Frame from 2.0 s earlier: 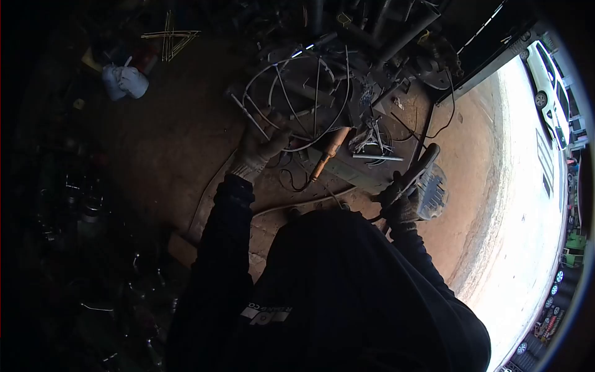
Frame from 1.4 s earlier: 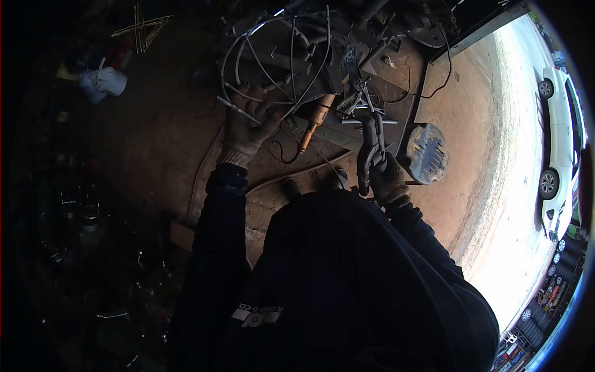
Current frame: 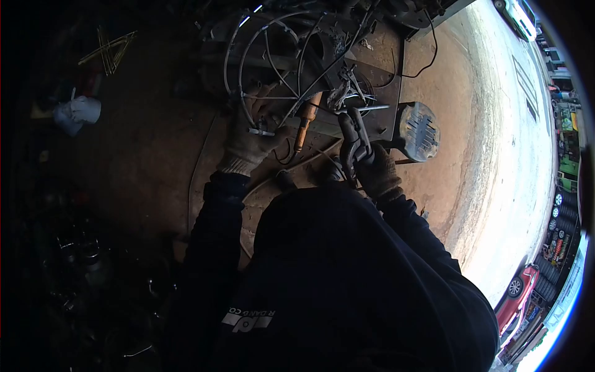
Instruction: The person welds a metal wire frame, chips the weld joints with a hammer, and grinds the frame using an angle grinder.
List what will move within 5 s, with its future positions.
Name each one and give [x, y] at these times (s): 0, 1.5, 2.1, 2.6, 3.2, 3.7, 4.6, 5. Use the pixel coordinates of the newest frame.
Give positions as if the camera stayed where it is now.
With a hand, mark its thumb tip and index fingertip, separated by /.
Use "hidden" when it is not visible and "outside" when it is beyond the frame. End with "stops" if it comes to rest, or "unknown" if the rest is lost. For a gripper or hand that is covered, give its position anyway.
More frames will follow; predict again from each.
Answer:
welding electrode holder: [354, 138] [346, 132] [345, 130] [350, 129] [346, 129] [344, 128] [353, 125] [348, 127]
right hand: [354, 162]/[362, 146] [351, 154]/[355, 140] [347, 151]/[352, 141] [354, 152]/[358, 138] [351, 151]/[355, 138] [346, 148]/[348, 147] [354, 147]/[356, 137] [348, 149]/[355, 138]

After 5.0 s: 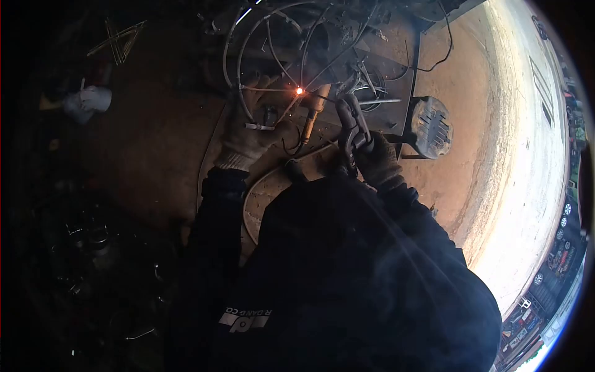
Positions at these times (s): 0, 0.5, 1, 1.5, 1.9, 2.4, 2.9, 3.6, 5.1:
left hand: [289, 122]/[265, 78] [294, 125]/[257, 74] [275, 115]/[261, 89] [290, 122]/[275, 83] [291, 124]/[257, 78] [292, 127]/[261, 76] [293, 130]/[262, 76] [291, 133]/[257, 82] [288, 126]/[257, 79]

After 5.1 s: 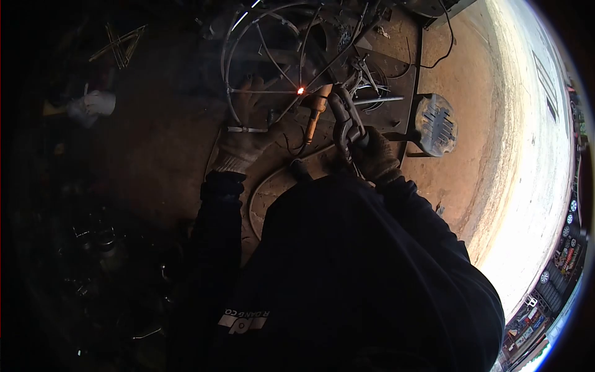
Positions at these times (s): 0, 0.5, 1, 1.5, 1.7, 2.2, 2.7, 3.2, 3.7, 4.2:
round metal wire frame: [285, 62] [285, 62] [286, 62] [286, 62] [286, 62] [284, 62] [291, 62] [304, 56] [310, 33] [314, 43]
welding electrode holder: [346, 117] [344, 120] [349, 115] [346, 115] [344, 116] [356, 114] [364, 121] [380, 134] [395, 131] [390, 132]
left hand: [285, 128]/[254, 82] [287, 128]/[247, 78] [288, 126]/[251, 76] [285, 128]/[252, 76] [289, 127]/[251, 77] [281, 120]/[252, 78] [291, 129]/[258, 77] [304, 127]/[277, 71] [299, 90]/[246, 22] [317, 109]/[249, 43]
right hand: [350, 146]/[356, 134] [345, 146]/[351, 129] [352, 141]/[357, 130] [347, 142]/[354, 129] [344, 141]/[352, 129] [355, 140]/[359, 128] [362, 147]/[368, 134] [376, 156]/[382, 143] [390, 148]/[395, 139] [387, 150]/[394, 139]

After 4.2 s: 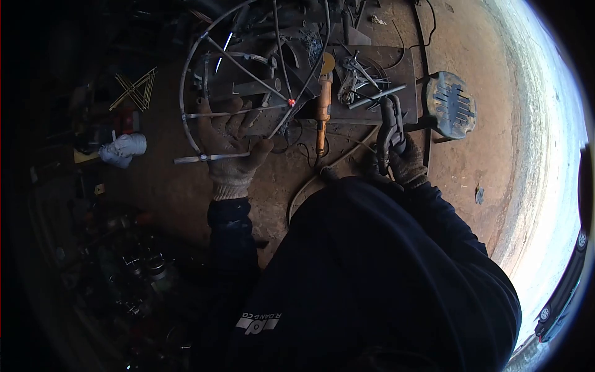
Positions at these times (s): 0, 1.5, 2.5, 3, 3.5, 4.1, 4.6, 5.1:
round metal wire frame: [253, 82] [248, 87] [249, 96] [249, 92] [261, 114] [234, 147] [231, 140] [248, 128]
welding electrode holder: [390, 127] outside outside outside hidden hidden hidden hidden
left hand: [269, 141]/[206, 101] [268, 148]/[232, 112] [244, 137]/[241, 131] [242, 136]/[235, 127] [211, 147]/[206, 133] [194, 173]/[187, 162] [195, 183]/[186, 174] [199, 174]/[196, 171]

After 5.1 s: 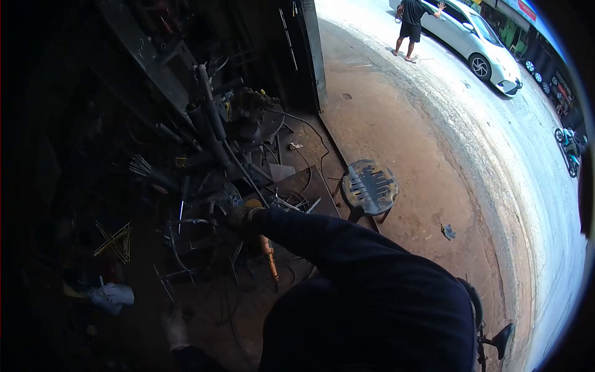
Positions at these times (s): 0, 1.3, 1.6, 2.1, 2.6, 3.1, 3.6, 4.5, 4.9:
round metal wire frame: [205, 270] [195, 280] [192, 278] [190, 272] [189, 275] [189, 276] [185, 276] [198, 269] [199, 267]
chipping hammer: [226, 212] [247, 252] [251, 245] [237, 250] [233, 253] [236, 242] [229, 249] [270, 235] [247, 246]
left hand: [180, 301]/[178, 301] [191, 303]/[189, 300] [192, 303]/[185, 296] [192, 290]/[182, 278] [192, 294]/[184, 279] [190, 291]/[182, 281] [182, 288]/[172, 280] [214, 288]/[169, 261] [216, 292]/[171, 263]
right hand: [229, 230]/[228, 227] [267, 267]/[269, 262] [271, 262]/[273, 258] [258, 262]/[255, 253] [253, 261]/[249, 253] [258, 256]/[255, 251] [249, 259]/[246, 251] [288, 257]/[286, 249] [261, 260]/[261, 252]

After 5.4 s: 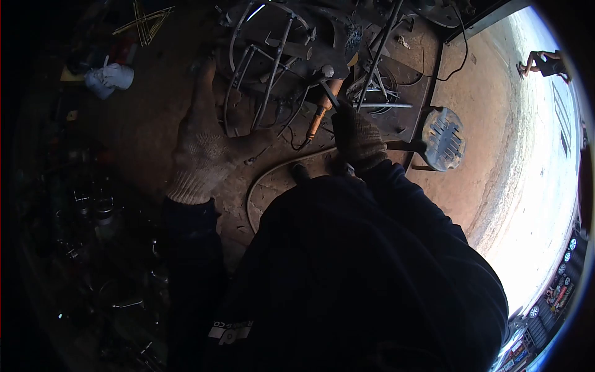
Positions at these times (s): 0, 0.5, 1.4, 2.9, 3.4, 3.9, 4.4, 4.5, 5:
round metal wire frame: [265, 84] [263, 84] [280, 92] [275, 89] [265, 85] stops
chipping hammer: [328, 90] [327, 91] [387, 100] [348, 100] [328, 90] [319, 90] [321, 91] [325, 89] [331, 82]
left hand: [273, 133]/[216, 61] [269, 126]/[211, 51] [260, 167]/[204, 65] [241, 108]/[217, 51] [233, 95]/[210, 54] [242, 93]/[209, 54] [244, 86]/[214, 51] [244, 86]/[216, 51] [251, 98]/[232, 49]
right hand: [336, 119]/[339, 105] [338, 120]/[342, 109] [378, 125]/[379, 125] [355, 132]/[359, 117] [340, 122]/[341, 107] stops

